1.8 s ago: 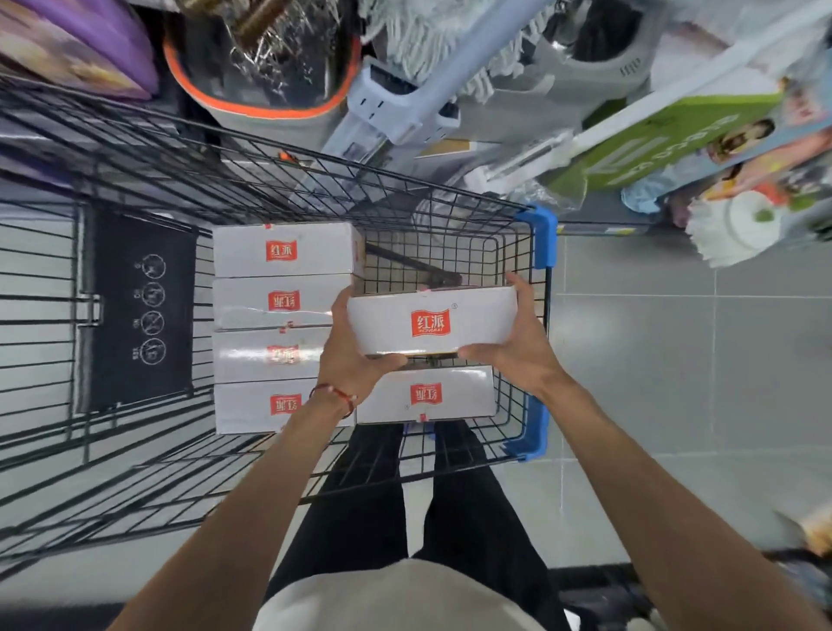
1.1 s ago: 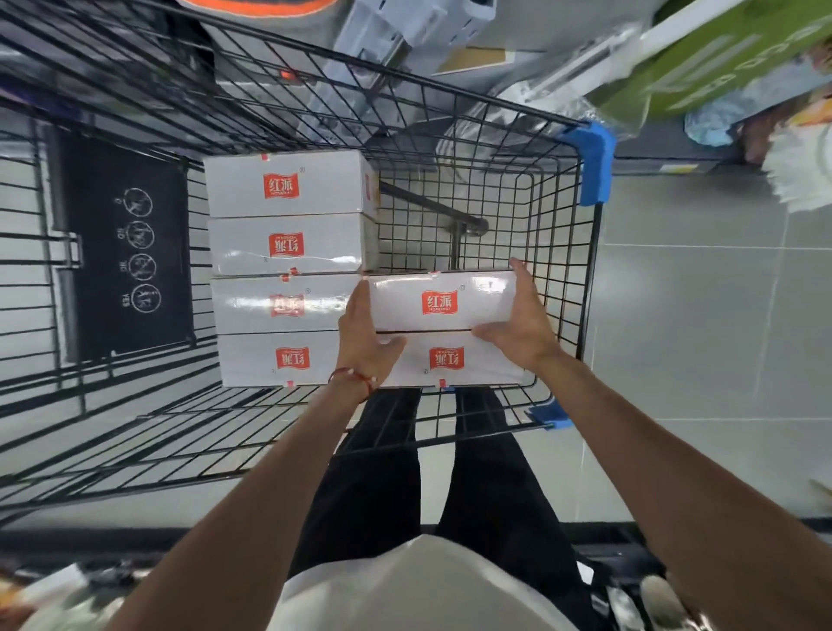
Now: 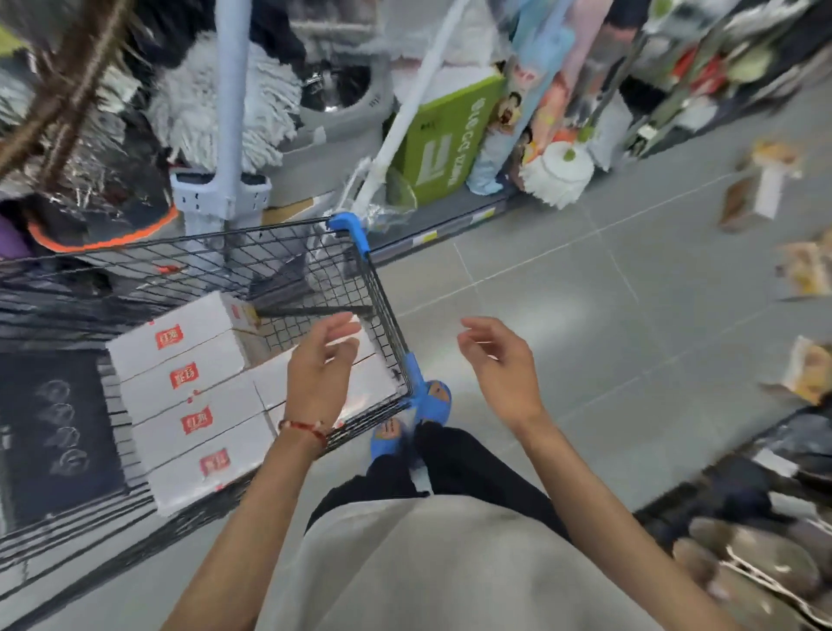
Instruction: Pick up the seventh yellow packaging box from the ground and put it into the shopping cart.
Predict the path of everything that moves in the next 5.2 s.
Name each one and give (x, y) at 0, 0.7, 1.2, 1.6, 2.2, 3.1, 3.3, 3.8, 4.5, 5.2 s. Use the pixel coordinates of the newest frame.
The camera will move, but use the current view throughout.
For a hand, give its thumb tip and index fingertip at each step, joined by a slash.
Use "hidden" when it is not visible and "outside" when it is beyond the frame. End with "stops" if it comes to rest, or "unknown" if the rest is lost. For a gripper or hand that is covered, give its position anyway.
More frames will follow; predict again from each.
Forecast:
yellow and white snack box: (754, 198) (754, 198) (754, 198) (754, 198) (754, 198) (754, 198) (754, 198) (754, 200) (723, 209) outside
left hand: (353, 341)/(355, 319) (699, 311)/(725, 299) outside outside outside outside outside (820, 167)/(798, 167) (776, 179)/(777, 178) outside
right hand: (465, 339)/(459, 326) (782, 368)/(794, 354) outside outside outside outside outside (817, 203)/(810, 208) (778, 210)/(772, 207) outside

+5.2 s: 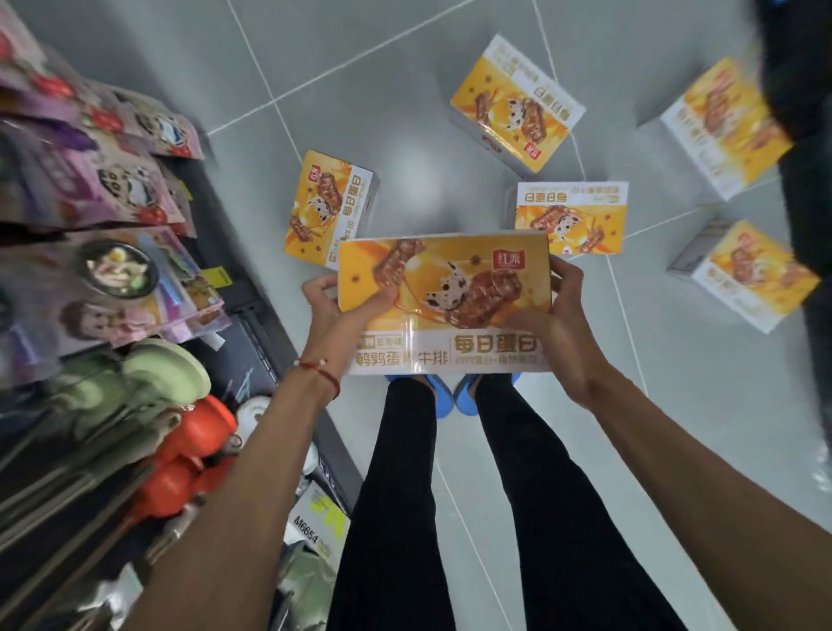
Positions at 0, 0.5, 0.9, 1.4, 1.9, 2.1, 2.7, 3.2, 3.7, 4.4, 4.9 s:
yellow and white snack box: (445, 302) (575, 375) outside outside outside outside outside outside outside outside outside
left hand: (396, 295)/(347, 284) (526, 425)/(387, 284) unknown
right hand: (499, 321)/(535, 264) outside unknown

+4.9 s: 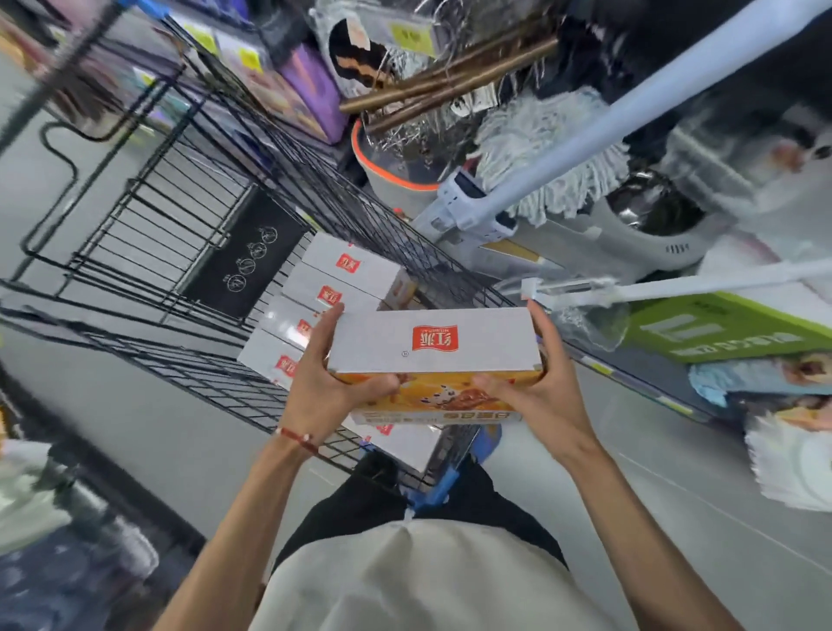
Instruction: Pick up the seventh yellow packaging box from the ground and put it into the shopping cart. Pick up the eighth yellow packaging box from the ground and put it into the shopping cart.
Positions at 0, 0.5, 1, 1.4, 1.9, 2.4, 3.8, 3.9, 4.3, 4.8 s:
yellow and white snack box: (435, 360) (417, 315) (418, 329) (421, 340) (418, 339) (410, 346) hidden hidden hidden hidden
left hand: (401, 383)/(349, 307) (381, 338)/(367, 273) (388, 341)/(386, 285) (393, 352)/(387, 302) (387, 350)/(385, 302) (376, 367)/(379, 332) outside outside outside outside
right hand: (475, 385)/(522, 304) (433, 349)/(494, 308) (424, 369)/(483, 337) (428, 377)/(484, 347) (417, 374)/(474, 349) (429, 426)/(440, 406) outside outside outside outside

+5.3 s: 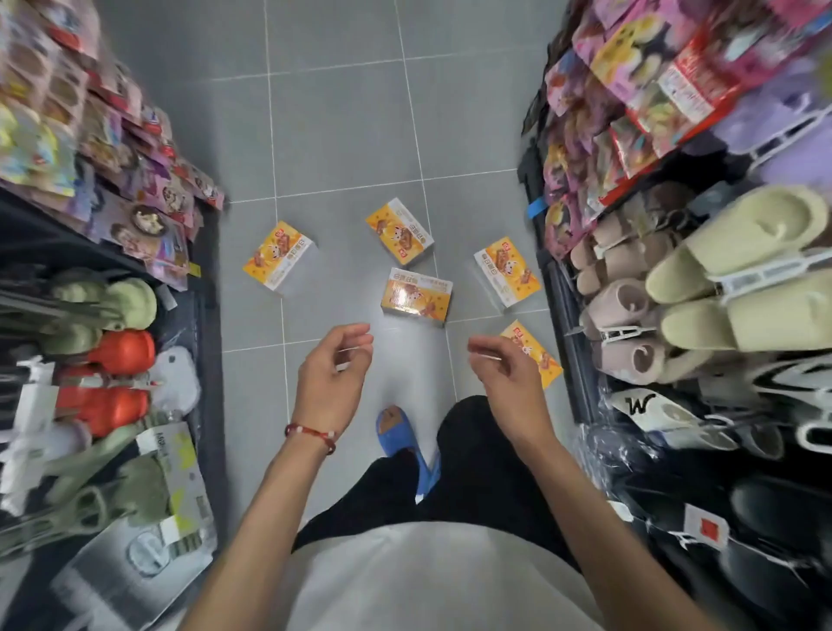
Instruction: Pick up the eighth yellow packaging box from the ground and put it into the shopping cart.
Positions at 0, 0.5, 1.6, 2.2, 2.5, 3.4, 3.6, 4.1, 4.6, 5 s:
yellow and white snack box: (417, 297) (417, 297) (416, 296) (415, 303) (412, 296) (345, 193) (319, 194) (274, 243) (252, 433) outside
left hand: (367, 346)/(373, 330) (409, 231)/(412, 227) (401, 271)/(396, 278) (401, 282)/(396, 284) (392, 275)/(390, 272) (294, 193)/(280, 179) (268, 202)/(246, 191) (196, 271)/(201, 288) (205, 509)/(203, 531) outside
right hand: (475, 356)/(469, 341) (468, 249)/(460, 240) (445, 285)/(451, 293) (435, 288)/(436, 293) (434, 285)/(436, 286) (388, 179)/(398, 163) (352, 164)/(365, 144) (333, 221)/(272, 170) (297, 389)/(221, 364) (286, 623)/outside

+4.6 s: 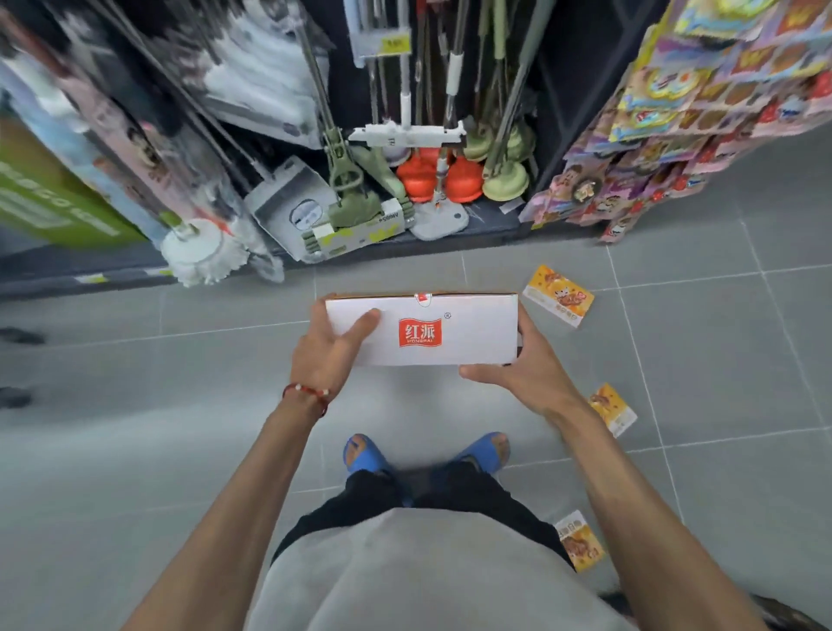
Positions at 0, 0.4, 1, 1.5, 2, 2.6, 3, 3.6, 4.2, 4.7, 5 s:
yellow and white snack box: (421, 329) (212, 346) outside outside outside outside outside outside outside outside outside
left hand: (372, 311)/(348, 300) (180, 392)/(136, 346) outside outside outside outside outside outside outside outside outside
right hand: (463, 373)/(485, 307) (277, 376)/(277, 319) (36, 331)/(16, 272) outside outside outside outside outside outside outside outside

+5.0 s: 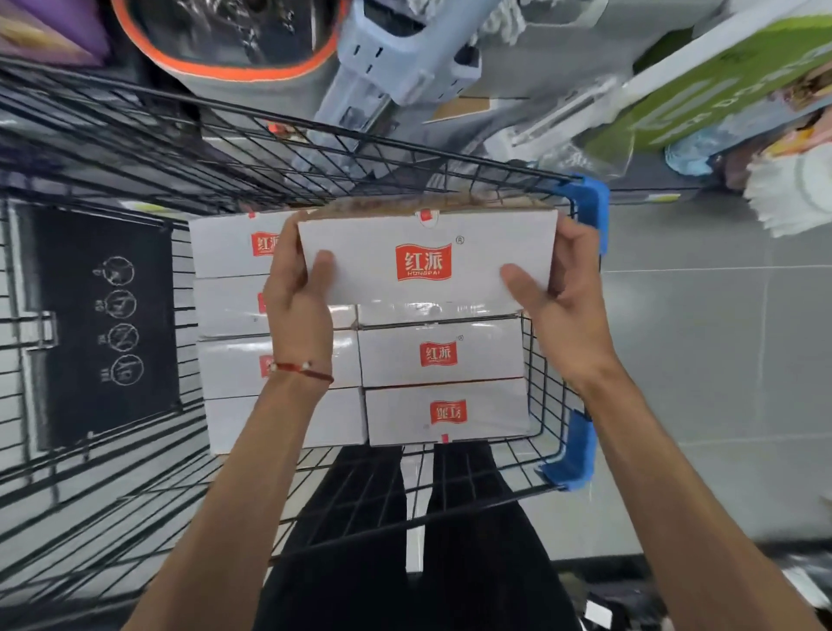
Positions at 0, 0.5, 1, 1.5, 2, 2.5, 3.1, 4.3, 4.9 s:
yellow and white snack box: (426, 256) (404, 267) (422, 270) (418, 273) (430, 273) (467, 260) (506, 251) (449, 252) (440, 245)
left hand: (326, 264)/(310, 224) (310, 307)/(285, 253) (345, 297)/(309, 270) (334, 259)/(311, 239) (341, 240)/(307, 222) (387, 209)/(352, 201) (444, 200)/(414, 218) (393, 244)/(355, 220) (396, 255)/(356, 219)
right hand: (509, 272)/(541, 229) (487, 294)/(519, 242) (500, 293)/(531, 251) (496, 282)/(532, 257) (510, 272)/(544, 257) (552, 247)/(570, 238) (585, 251)/(581, 246) (505, 266)/(528, 243) (497, 259)/(526, 231)

